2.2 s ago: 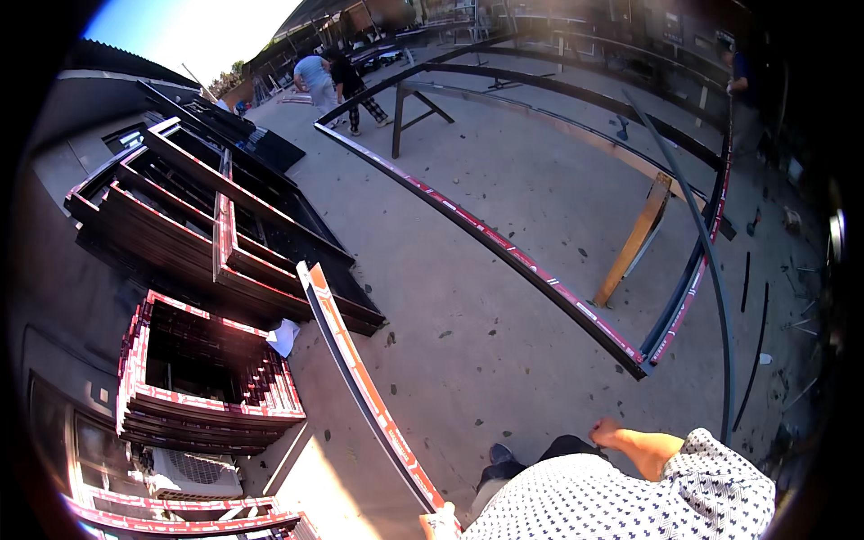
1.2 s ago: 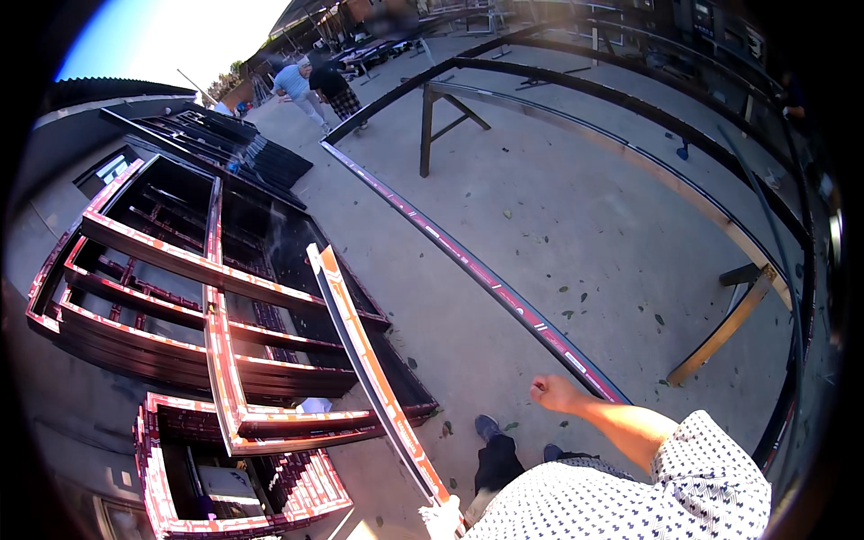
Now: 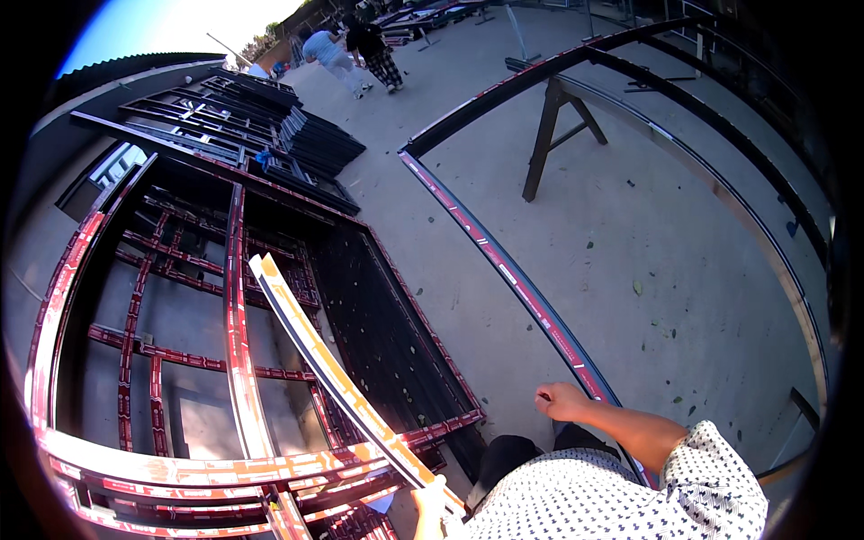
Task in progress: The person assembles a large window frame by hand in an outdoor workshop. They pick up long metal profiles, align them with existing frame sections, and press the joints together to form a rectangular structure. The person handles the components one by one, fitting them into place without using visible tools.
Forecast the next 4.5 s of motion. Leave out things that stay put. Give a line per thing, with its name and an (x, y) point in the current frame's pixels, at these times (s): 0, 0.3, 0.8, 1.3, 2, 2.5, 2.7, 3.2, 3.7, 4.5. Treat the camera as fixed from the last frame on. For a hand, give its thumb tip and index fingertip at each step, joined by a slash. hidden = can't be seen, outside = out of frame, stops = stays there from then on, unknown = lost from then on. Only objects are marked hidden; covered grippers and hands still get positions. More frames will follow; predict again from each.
red-taped metal profile: (354, 405) (349, 359) (323, 302) (297, 232) (294, 168) (307, 152) (319, 132) (358, 81) (398, 39) (414, 24)
gray metal profile: hidden hidden hidden hidden hidden hidden hidden (354, 81) (394, 40) (412, 24)
left hand: (444, 477)/(431, 473) (429, 429)/(423, 429) (384, 355)/(385, 361) (342, 263)/(345, 270) (327, 195)/(326, 201) (336, 178)/(333, 185) (341, 150)/(341, 154) (365, 92)/(365, 93) (393, 46)/(392, 48) (404, 27)/(410, 33)
right hand: (539, 401)/(541, 402) (500, 338)/(502, 341) (433, 260)/(437, 264) (389, 190)/(393, 194) (392, 163)/(397, 167) (393, 141)/(396, 146) (385, 117)/(388, 121) (374, 103)/(380, 108) (381, 65)/(383, 70) (400, 36)/(401, 38)

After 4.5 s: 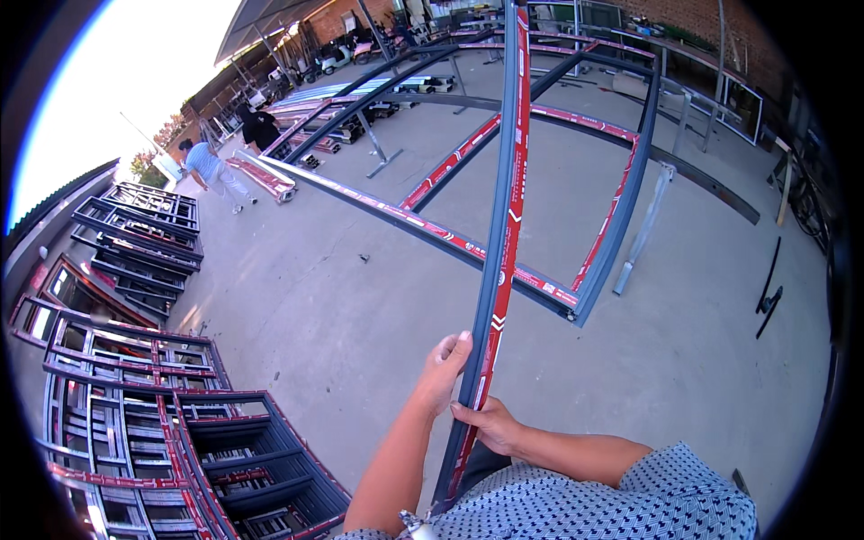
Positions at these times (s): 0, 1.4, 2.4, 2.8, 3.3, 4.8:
red-taped metal profile: (501, 297) (425, 165) (433, 160) (429, 158) (424, 163) (428, 155)
gray metal profile: (486, 297) (419, 159) (427, 156) (423, 156) (417, 161) (422, 152)
left hand: (464, 331)/(476, 341) (391, 212)/(388, 216) (409, 194)/(400, 184) (408, 191)/(400, 181) stops
right hand: (456, 404)/(457, 406) (508, 245)/(515, 247) (527, 282)/(527, 292) stops

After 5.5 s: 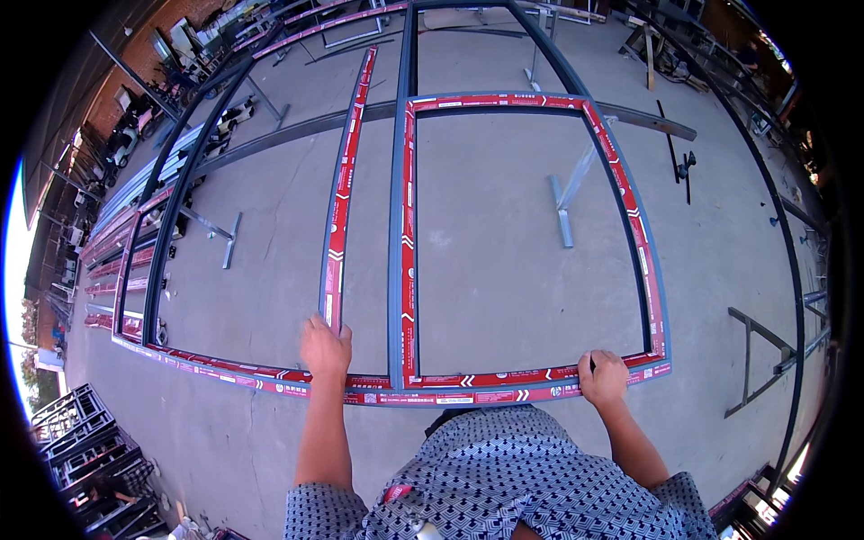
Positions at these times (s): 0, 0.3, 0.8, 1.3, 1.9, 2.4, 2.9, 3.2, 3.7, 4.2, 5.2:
red-taped metal profile: (333, 263) (338, 268) (360, 279) (368, 273) (372, 276) (370, 271) (370, 328) (372, 356) (368, 378) (377, 406) (367, 352)
gray metal profile: (324, 263) (326, 268) (327, 281) (330, 372) stops
left hand: (342, 330)/(321, 324) (347, 332)/(326, 331) (366, 330)/(372, 331) (377, 331)/(373, 334) (392, 358)/(370, 352) (402, 400)/(372, 384) (394, 443)/(375, 446) (392, 441)/(371, 446) (391, 485)/(364, 489) outside outside
right hand: (589, 354)/(592, 365) (587, 355)/(590, 364) (585, 355)/(588, 364) (587, 355)/(589, 365) (592, 354)/(595, 361) (591, 348)/(598, 354) (584, 340)/(591, 342) (580, 344)/(589, 343) (570, 351)/(569, 336) (397, 466)/(406, 442) (343, 457)/(355, 448)

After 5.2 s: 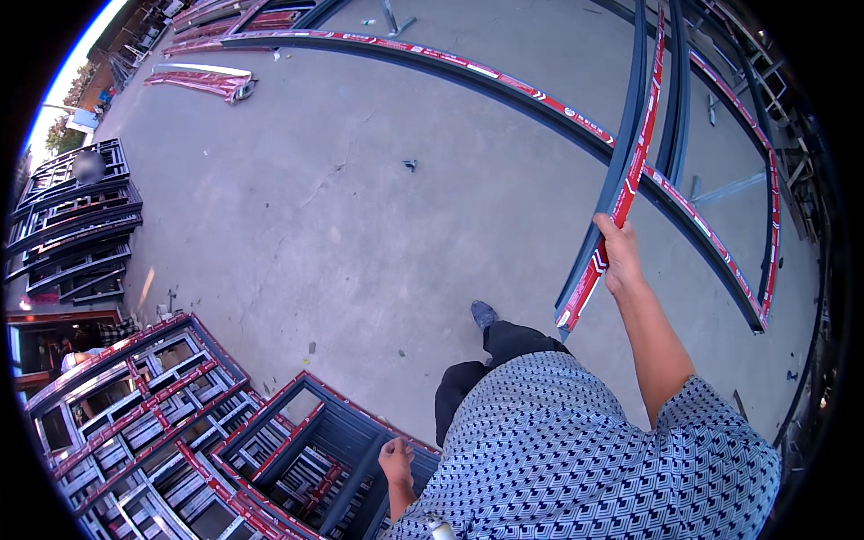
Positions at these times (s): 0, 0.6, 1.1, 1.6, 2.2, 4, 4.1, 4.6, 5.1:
red-taped metal profile: (640, 151) (650, 161) (654, 149) (640, 134) (680, 167) stops
left hand: (399, 436)/(402, 439) (309, 361)/(312, 363) (310, 304)/(310, 308) (306, 181)/(306, 187) (356, 123)/(354, 126) (456, 134)/(462, 136) (460, 131)/(466, 134) (474, 128)/(476, 130) (507, 106)/(507, 107)
right hand: (597, 216)/(602, 217) (605, 232)/(621, 236) (594, 253)/(626, 260) (565, 255)/(603, 256) (375, 253)/(380, 265) (406, 214)/(395, 226) (399, 224)/(393, 225) (447, 139)/(453, 145) (481, 133)/(481, 136)

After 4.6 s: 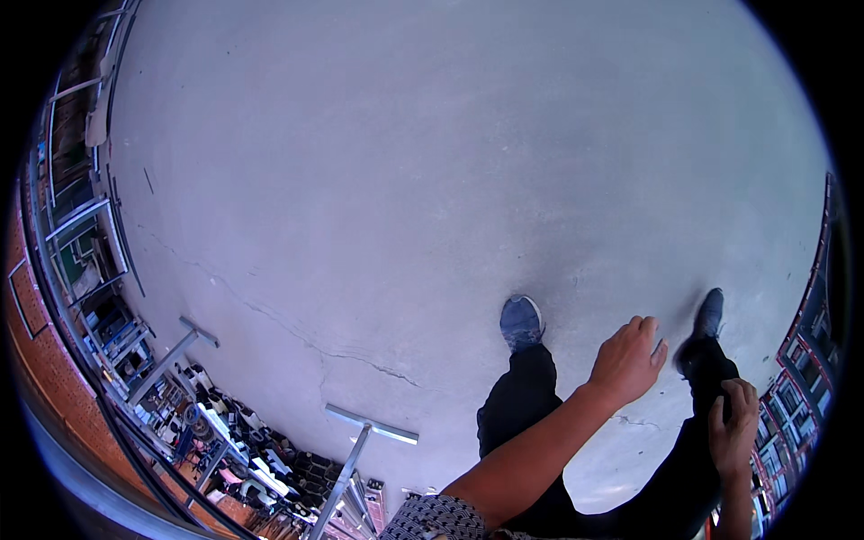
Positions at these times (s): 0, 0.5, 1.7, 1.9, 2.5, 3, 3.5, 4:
left hand: (661, 342)/(650, 328) (582, 286)/(564, 275) (261, 266)/(271, 247) (250, 244)/(271, 236) (270, 201)/(283, 196) (168, 249)/(180, 246) (89, 228)/(100, 226) (45, 202)/(53, 201)
right hand: (723, 403)/(729, 386) (706, 345)/(700, 335) (581, 324)/(595, 339) (571, 321)/(589, 334) (290, 215)/(300, 205) (39, 203)/(31, 199) unknown

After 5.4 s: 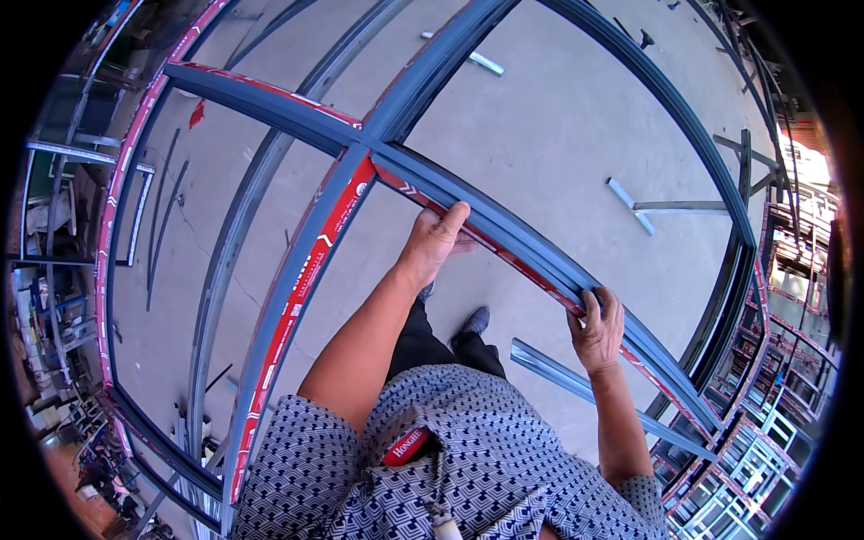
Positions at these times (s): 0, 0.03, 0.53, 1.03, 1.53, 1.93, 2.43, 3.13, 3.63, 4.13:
red-taped metal profile: (560, 297) (559, 296) (551, 289) (550, 288) (538, 278) (538, 278) (531, 274) (536, 275) (542, 277) (528, 269)
right hand: (574, 311)/(586, 292) (572, 310)/(585, 288) (572, 310)/(582, 272) (572, 309)/(581, 268) (541, 281)/(559, 246) (499, 246)/(521, 220) (493, 243)/(520, 226) (482, 234)/(516, 233) (471, 210)/(496, 226) (482, 216)/(498, 220)

